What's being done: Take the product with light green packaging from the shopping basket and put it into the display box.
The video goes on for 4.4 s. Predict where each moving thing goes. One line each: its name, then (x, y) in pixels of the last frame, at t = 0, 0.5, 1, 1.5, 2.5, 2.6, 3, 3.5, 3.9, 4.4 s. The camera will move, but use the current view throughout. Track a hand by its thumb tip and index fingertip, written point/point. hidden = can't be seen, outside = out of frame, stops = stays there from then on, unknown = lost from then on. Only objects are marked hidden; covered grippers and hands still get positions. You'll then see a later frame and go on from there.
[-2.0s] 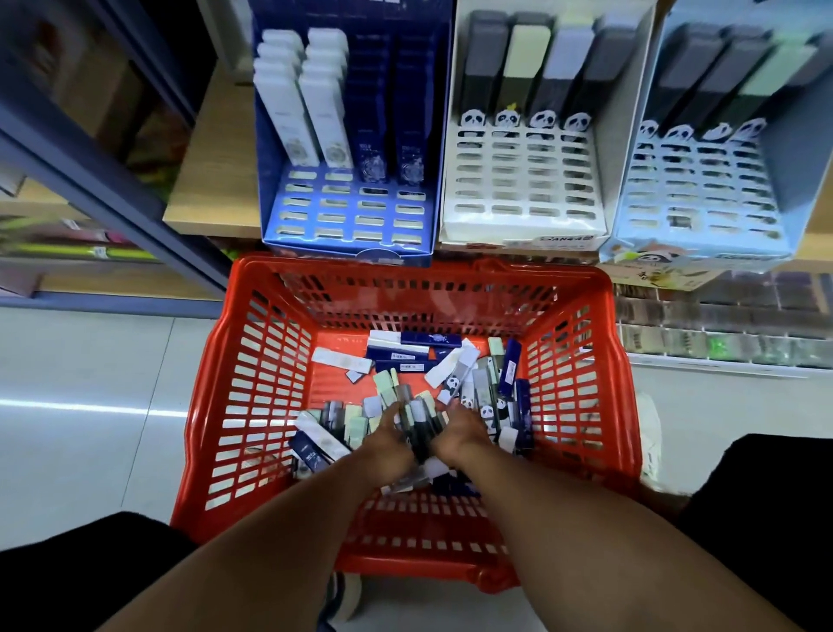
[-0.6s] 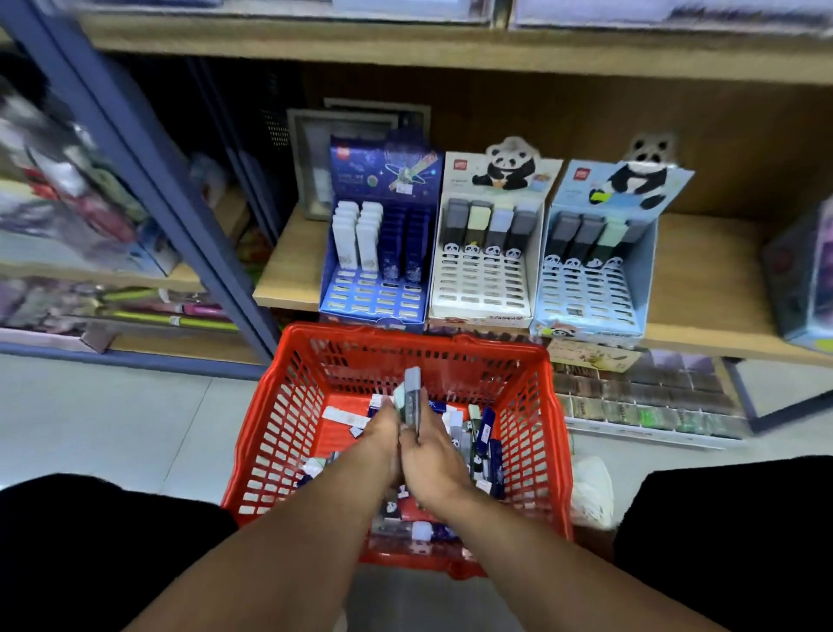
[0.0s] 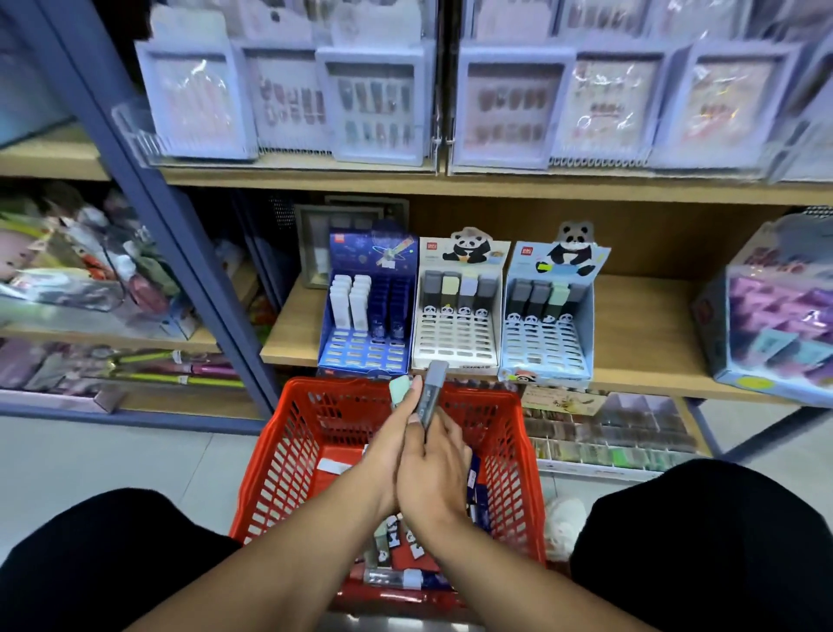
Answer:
bunch of panda lead cases: (405, 397) (417, 364) (443, 362) (453, 369) (461, 373) stops
gray panda lead case: (429, 394) (490, 290) (518, 299) (578, 300) (575, 303) (574, 303) (574, 300) (584, 302) stops
left hand: (426, 383)/(438, 421) (445, 310)/(457, 339) (471, 304)/(467, 342) (479, 311)/(470, 351) (491, 317)/(481, 358) (491, 318)/(480, 357) (491, 318)/(480, 358) (493, 319)/(482, 357) stops
right hand: (419, 416)/(416, 399) (472, 320)/(459, 318) (514, 282)/(504, 297) (597, 311)/(573, 289) (593, 307)/(584, 298) (580, 302)/(580, 295) (578, 297)/(584, 293) (596, 305)/(593, 298) (599, 316)/(598, 305) (597, 312)/(598, 304)

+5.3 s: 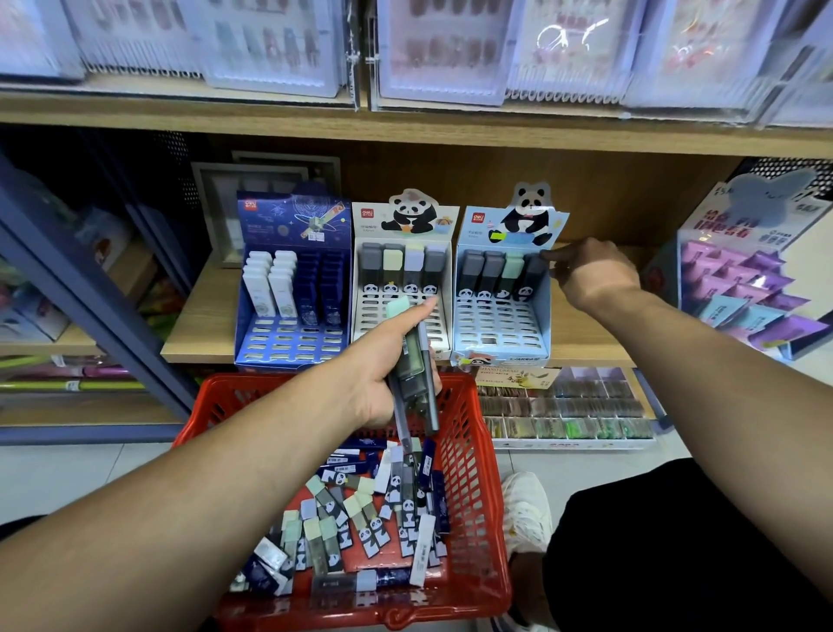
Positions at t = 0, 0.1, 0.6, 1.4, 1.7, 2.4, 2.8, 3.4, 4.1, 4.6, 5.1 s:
bunch of panda lead cases: (414, 366) (412, 366) (403, 360) (374, 365) (351, 355) (353, 372) (363, 382) (358, 376) (346, 371) (348, 371) (346, 363)
gray panda lead case: hidden hidden (419, 363) (390, 299) (383, 270) (369, 278) (369, 277) (368, 271) stops
light green panda lead case: hidden hidden hidden hidden hidden hidden hidden (344, 344) (343, 330) (396, 289) (395, 276)
left hand: (446, 299)/(438, 345) (445, 299)/(437, 344) (427, 285)/(433, 325) (393, 303)/(394, 330) (377, 296)/(370, 327) (373, 315)/(365, 344) (381, 332)/(368, 351) (381, 321)/(375, 343) (388, 328)/(376, 335) (379, 311)/(370, 335) (369, 316)/(361, 332)
right hand: (557, 265)/(542, 256) (551, 276)/(537, 264) (402, 320)/(420, 335) (398, 269)/(397, 277) (406, 261)/(415, 259) (379, 278)/(380, 271) (378, 272)/(367, 266) (381, 253)/(371, 250) (314, 315)/(340, 320) (401, 263)/(411, 274) (419, 276)/(401, 274)

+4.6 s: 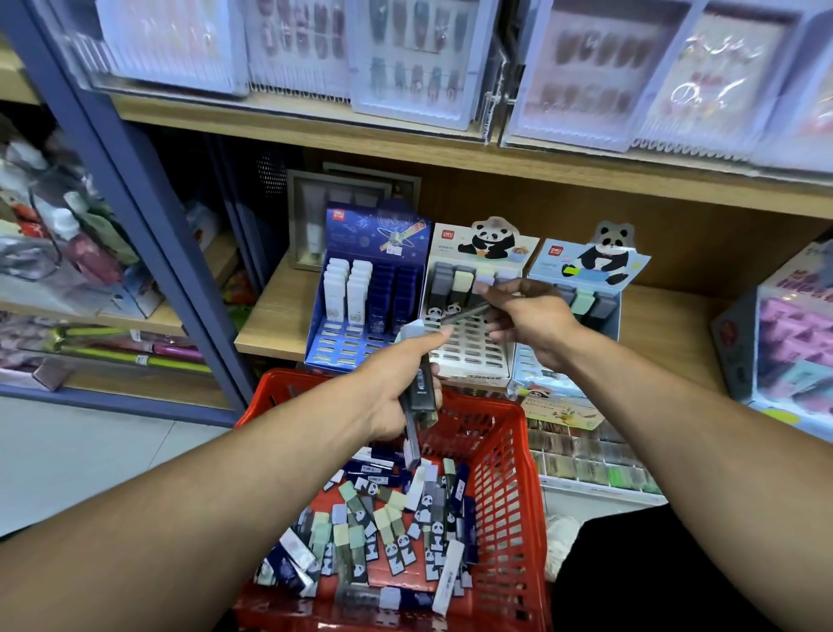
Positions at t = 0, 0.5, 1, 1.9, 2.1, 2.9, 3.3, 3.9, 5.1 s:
light green panda lead case: (469, 311) (465, 298) (464, 296) stops
gray panda lead case: (422, 374) (420, 365) (418, 360) (428, 357) (426, 356) (482, 311) (484, 302) (481, 298) (479, 296)
lavender panda lead case: hidden hidden hidden hidden hidden (415, 344) (424, 344) (433, 336) (509, 316)
left hand: (458, 331)/(444, 353) (445, 334)/(435, 350) (440, 338)/(437, 345) (462, 333)/(448, 351) (461, 331)/(446, 351) (433, 326)/(435, 342) (438, 345)/(441, 348) (448, 348)/(453, 351) (445, 336)/(446, 347)
right hand: (478, 286)/(484, 298) (489, 301)/(471, 297) (484, 292)/(466, 293) (476, 283)/(478, 271) (467, 292)/(461, 278) (495, 295)/(497, 297) (496, 284)/(488, 291) (493, 288)/(484, 297) (508, 290)/(518, 294)

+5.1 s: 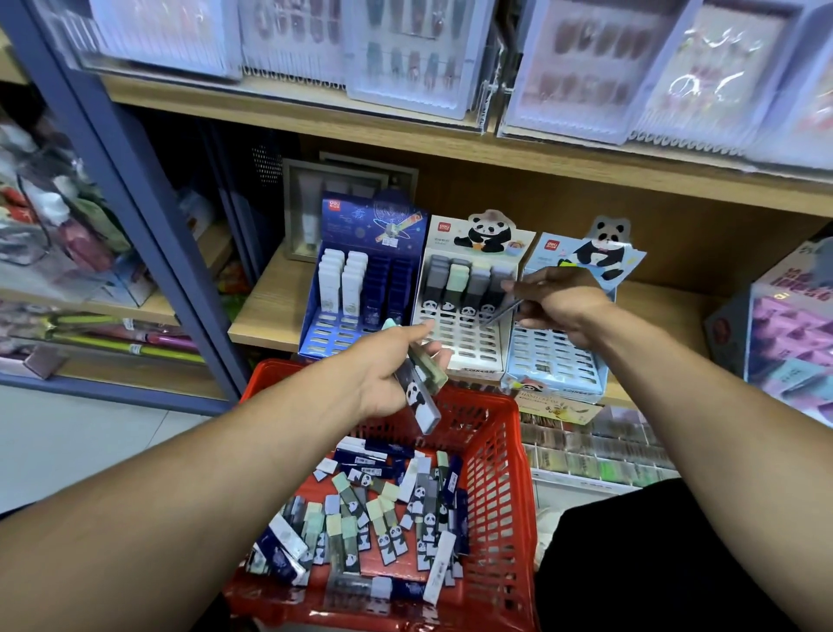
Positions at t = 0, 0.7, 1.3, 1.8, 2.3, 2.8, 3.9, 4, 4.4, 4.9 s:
bunch of panda lead cases: (419, 381) (437, 381) (426, 373) (424, 371) (423, 378) (424, 377) (419, 370) (418, 370) (415, 376) (402, 383)
lavender panda lead case: (504, 310) (497, 298) (499, 293) (500, 293) (495, 290) (495, 313) (494, 294) (492, 293) (499, 281) (499, 281)
pale yellow panda lead case: (428, 365) (450, 369) (436, 365) (434, 361) (435, 369) (435, 367) (430, 347) (431, 346) (437, 349) (446, 288)
lavender panda lead case: (416, 395) (437, 389) (425, 388) (424, 385) (424, 395) (424, 392) (416, 390) (416, 392) (418, 391) (404, 390)
light green panda lead case: hidden hidden (407, 325) (402, 321) (408, 327) (407, 327) (403, 322) (402, 320) (404, 321) (383, 331)
left hand: (439, 328)/(440, 340) (446, 347)/(462, 349) (434, 348)/(453, 348) (433, 346)/(449, 345) (438, 355)/(446, 351) (437, 354)/(451, 353) (430, 340)/(443, 342) (431, 340)/(445, 343) (433, 342)/(440, 339) (404, 343)/(412, 346)
right hand: (503, 283)/(513, 288) (497, 281)/(499, 279) (512, 270)/(504, 268) (523, 266)/(516, 268) (511, 262)/(503, 256) (508, 281)/(503, 287) (518, 296)/(497, 277) (512, 297)/(498, 279) (423, 308)/(433, 326) (452, 277)/(457, 280)

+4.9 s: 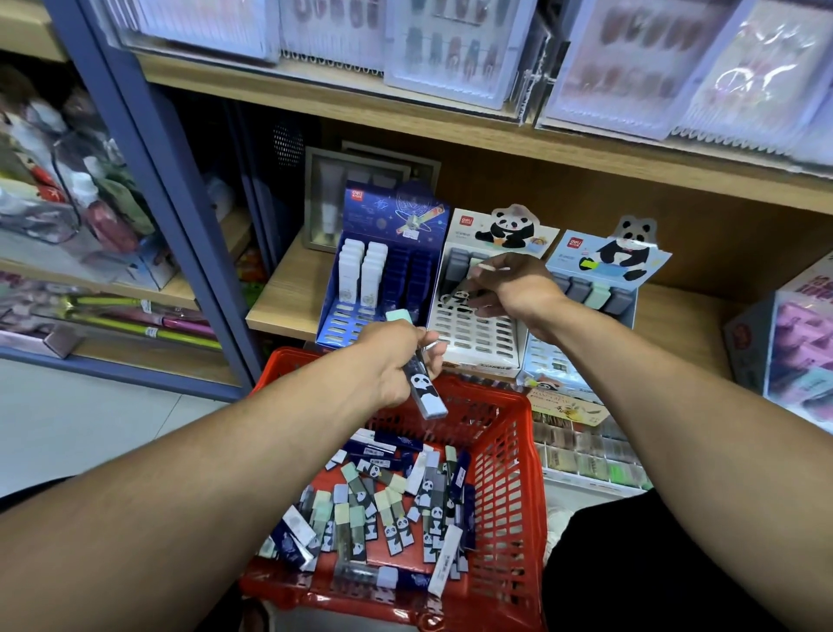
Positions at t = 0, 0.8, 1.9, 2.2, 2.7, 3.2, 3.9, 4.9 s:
lavender panda lead case: (422, 383) (421, 376) (429, 353) (458, 302) (478, 291) (474, 287) hidden (474, 287)
light green panda lead case: (402, 323) (409, 319) (417, 311) (420, 346) (429, 346) (438, 333) (471, 301) (494, 283)
left hand: (423, 336)/(431, 339) (408, 352)/(420, 333) (468, 314)/(461, 322) (452, 323)/(456, 329) (434, 338)/(443, 338) (445, 331)/(450, 327) (453, 341)/(444, 325) (448, 411)/(438, 348)
right hand: (473, 271)/(477, 275) (460, 265)/(462, 274) (434, 296)/(453, 325) (477, 282)/(470, 296) (490, 275)/(495, 278) (491, 273)/(483, 266) (471, 276)/(471, 269) (495, 284)/(502, 280)

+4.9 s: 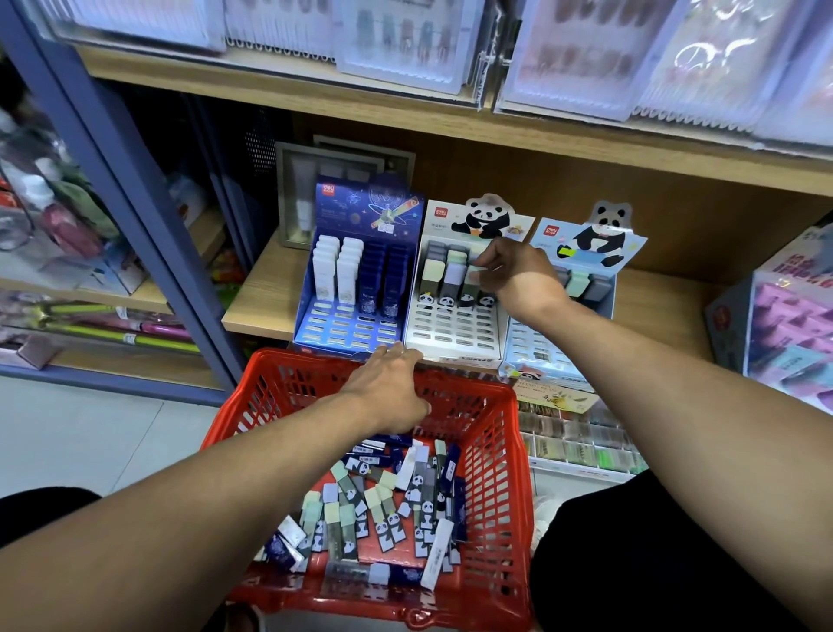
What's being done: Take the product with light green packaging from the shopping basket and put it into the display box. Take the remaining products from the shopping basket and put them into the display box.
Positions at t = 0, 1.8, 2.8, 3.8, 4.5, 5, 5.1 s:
handful of pastel panda lead cases: hidden (360, 502) (359, 516) (363, 507) (411, 381) (421, 363) (415, 360)
pair of lavender and gray lead cases: hidden hidden (378, 504) (387, 481) (469, 325) (478, 290) (474, 289)
left hand: (429, 406)/(418, 343) (340, 529)/(327, 505) (361, 538)/(331, 523) (390, 490)/(389, 499) (439, 364)/(443, 370) (441, 337)/(457, 340) (442, 328)/(457, 338)
right hand: (472, 275)/(479, 271) (416, 475)/(433, 469) (392, 522)/(389, 509) (372, 509)/(386, 494) (459, 360)/(454, 359) (456, 281)/(440, 313) (462, 277)/(441, 296)

